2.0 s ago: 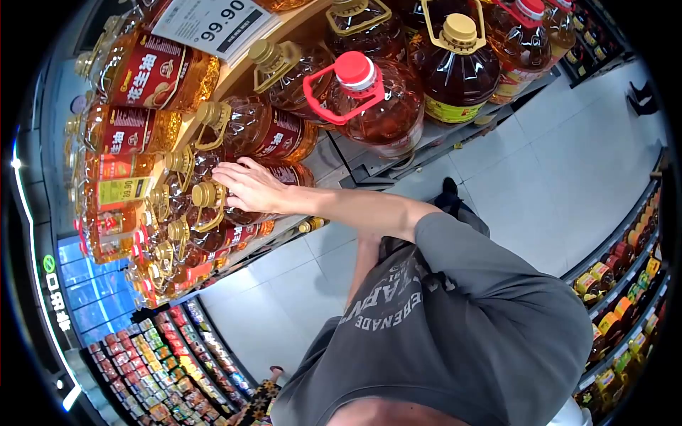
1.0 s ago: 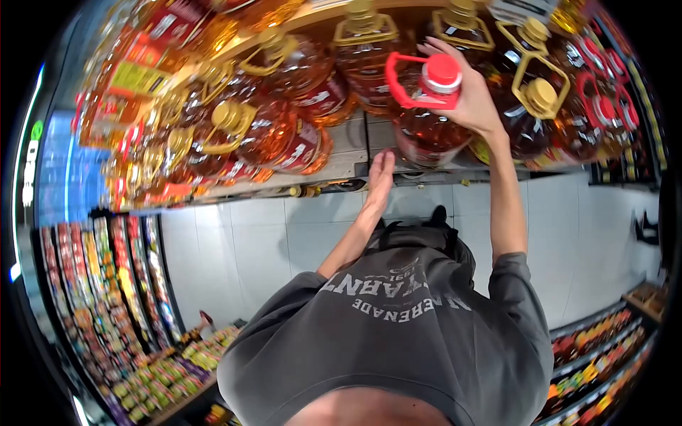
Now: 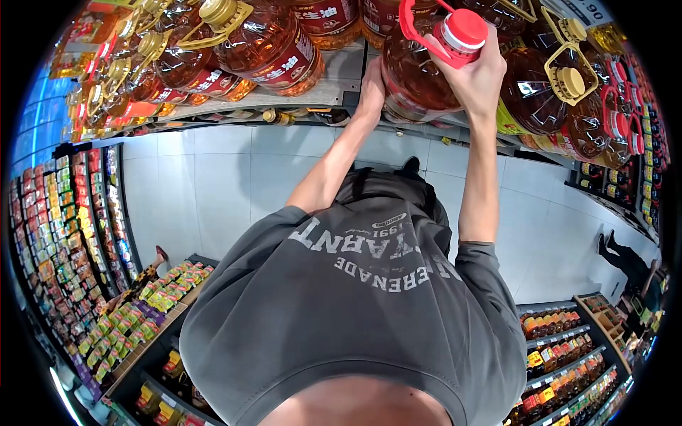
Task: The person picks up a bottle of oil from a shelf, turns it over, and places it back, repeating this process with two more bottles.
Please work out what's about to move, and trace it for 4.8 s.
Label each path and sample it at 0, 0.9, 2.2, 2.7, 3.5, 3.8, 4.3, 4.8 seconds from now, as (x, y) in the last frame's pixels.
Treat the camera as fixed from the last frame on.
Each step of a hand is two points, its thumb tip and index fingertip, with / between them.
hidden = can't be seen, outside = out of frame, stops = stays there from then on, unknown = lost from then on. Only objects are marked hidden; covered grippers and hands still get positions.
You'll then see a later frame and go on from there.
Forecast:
left hand: (374, 59)/(391, 56) (382, 103)/(402, 105) (360, 101)/(377, 90) (356, 102)/(374, 95) (355, 100)/(378, 91) stops
right hand: (426, 41)/(459, 23) (426, 57)/(452, 26) (443, 4)/outside (443, 2)/outside (446, 6)/outside stops

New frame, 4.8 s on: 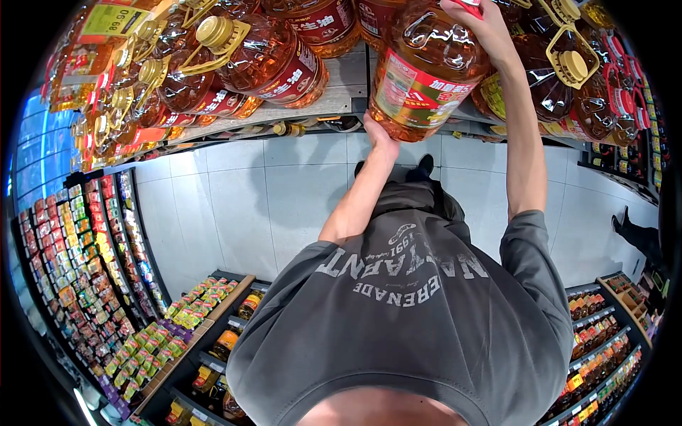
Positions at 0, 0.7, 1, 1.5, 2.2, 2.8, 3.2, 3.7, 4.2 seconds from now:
right hand: (442, 6)/outside (460, 7)/outside (462, 6)/outside (461, 5)/outside (460, 5)/outside (460, 6)/outside (459, 8)/outside stops

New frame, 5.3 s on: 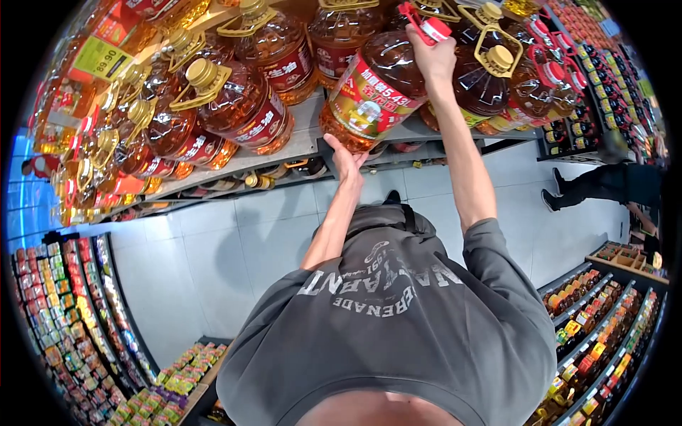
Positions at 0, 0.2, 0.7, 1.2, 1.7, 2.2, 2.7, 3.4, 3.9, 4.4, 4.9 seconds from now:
left hand: (324, 135)/(345, 138) (324, 134)/(345, 136) (337, 153)/(368, 161) (347, 131)/(385, 133) (346, 132)/(385, 138) (352, 136)/(379, 140) (404, 123)/(422, 125) (489, 149)/(497, 157) (521, 132)/(527, 143) (500, 118)/(507, 129) (502, 121)/(510, 125)
right hand: (405, 29)/(440, 39) (406, 29)/(432, 36) (376, 50)/(397, 31) (365, 59)/(378, 33) (368, 60)/(387, 35) (397, 64)/(405, 46) (423, 136)/(427, 118) (493, 162)/(494, 157) (548, 146)/(547, 141) (577, 92)/(584, 82) (571, 94)/(566, 66)

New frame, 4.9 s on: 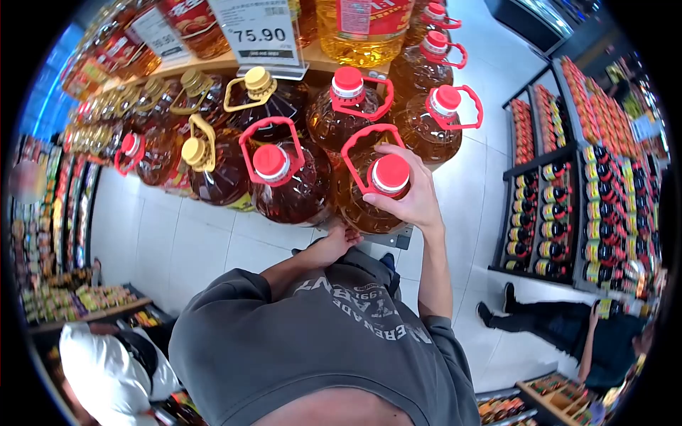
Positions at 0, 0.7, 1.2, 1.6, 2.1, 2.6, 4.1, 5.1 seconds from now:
red-capped jug of golden oil: (375, 192) (392, 229) (387, 243) (368, 243) (366, 243) (386, 247) (384, 230) (375, 227)
left hand: (342, 214)/(354, 222) (351, 237)/(355, 228) (344, 241)/(357, 237) (342, 240)/(350, 232) (341, 231)/(354, 221) (344, 242)/(366, 228) (338, 240)/(351, 221) (334, 242)/(345, 224)
right hand: (367, 199)/(385, 145) (361, 205)/(378, 180) (382, 234)/(392, 204) (363, 229)/(370, 205) (359, 233)/(370, 205) (383, 194)/(384, 180) (375, 155)/(379, 141) (372, 144)/(373, 129)

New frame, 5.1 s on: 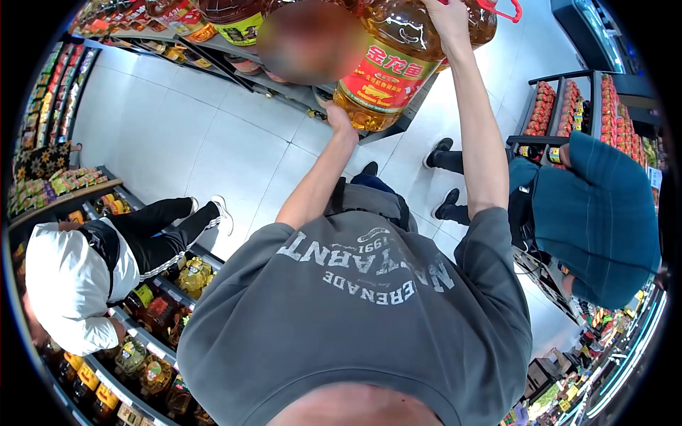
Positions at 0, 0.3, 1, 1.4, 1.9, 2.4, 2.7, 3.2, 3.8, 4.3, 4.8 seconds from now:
red-capped jug of golden oil: (392, 62) (394, 66) (382, 55) (382, 55) (390, 56) (390, 59) (391, 61) (384, 60) (370, 57) (393, 61) (394, 58)
left hand: (332, 98)/(348, 86) (330, 97)/(346, 90) (326, 107)/(343, 98) (326, 109)/(344, 101) (331, 106)/(345, 96) (333, 106)/(345, 93) (334, 107)/(345, 92) (338, 103)/(349, 89) stops

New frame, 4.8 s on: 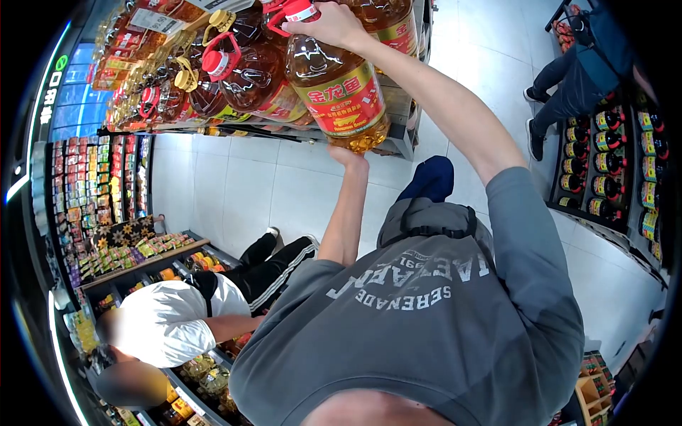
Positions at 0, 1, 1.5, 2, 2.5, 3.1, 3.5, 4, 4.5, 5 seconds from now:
red-capped jug of golden oil: (336, 85) (330, 107) (336, 112) (334, 100) (330, 98) (328, 90) (333, 90) (336, 88) (332, 92) (337, 90)
left hand: (328, 139)/(338, 120) (334, 139)/(348, 129) (305, 115)/(289, 106) (331, 80)/(302, 48) (319, 93)/(308, 53) (332, 126)/(322, 125) (329, 139)/(348, 127) (328, 138)/(345, 125) (319, 138)/(336, 123) (320, 137)/(336, 124)
right hand: (286, 20)/(296, 18) (269, 56)/(284, 38) (273, 36)/(283, 26) (286, 26)/(304, 16) (282, 29)/(301, 19) (275, 30)/(284, 24) (278, 28)/(292, 22) (286, 20)/(305, 16) (284, 20)/(308, 19) (293, 17)/(316, 14)

